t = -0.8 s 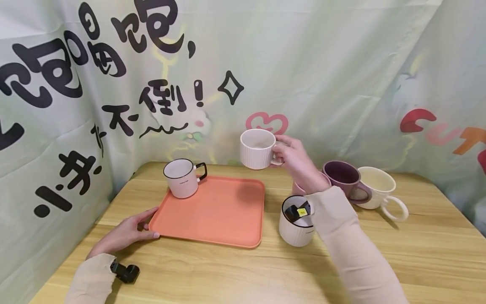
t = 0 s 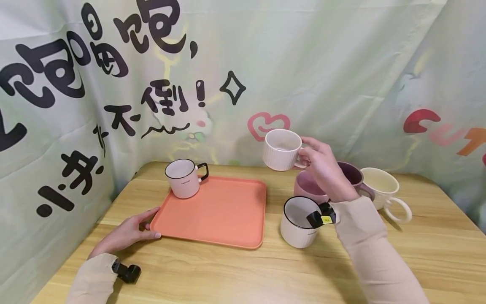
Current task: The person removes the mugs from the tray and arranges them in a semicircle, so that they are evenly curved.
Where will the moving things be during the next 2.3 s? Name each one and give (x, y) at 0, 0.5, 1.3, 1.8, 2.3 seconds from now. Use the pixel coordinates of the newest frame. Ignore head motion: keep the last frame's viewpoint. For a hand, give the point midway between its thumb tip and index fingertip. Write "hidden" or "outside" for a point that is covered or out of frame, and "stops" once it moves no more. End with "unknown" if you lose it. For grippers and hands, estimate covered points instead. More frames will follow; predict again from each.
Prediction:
ribbed off-white mug: (283, 149) (298, 150) (330, 152) (347, 153) (365, 158)
right hand: (302, 145) (318, 145) (353, 148) (372, 151) (390, 157)

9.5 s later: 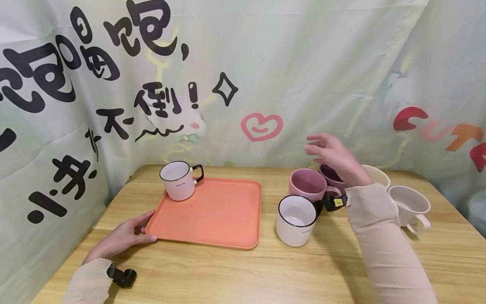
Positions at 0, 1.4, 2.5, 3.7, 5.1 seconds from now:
smooth white mug with black rim and handle: (178, 181) (178, 181) (178, 181) (178, 181) (190, 178)
right hand: (310, 142) (242, 154) (213, 162) (201, 169) (209, 174)

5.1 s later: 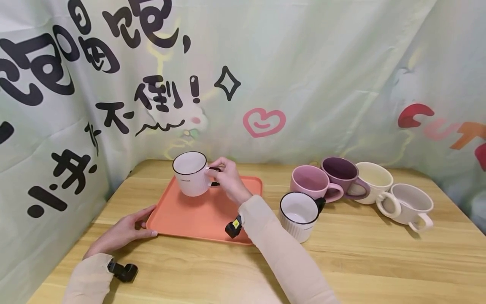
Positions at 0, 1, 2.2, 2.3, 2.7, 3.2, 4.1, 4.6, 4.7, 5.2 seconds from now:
smooth white mug with black rim and handle: (191, 174) (212, 158) (245, 154) (248, 153) (259, 155) (277, 155) (308, 157) (324, 158) (327, 160) (340, 163)
right hand: (210, 170) (232, 157) (269, 155) (272, 155) (284, 156) (302, 157) (337, 162) (356, 165) (359, 167) (375, 171)

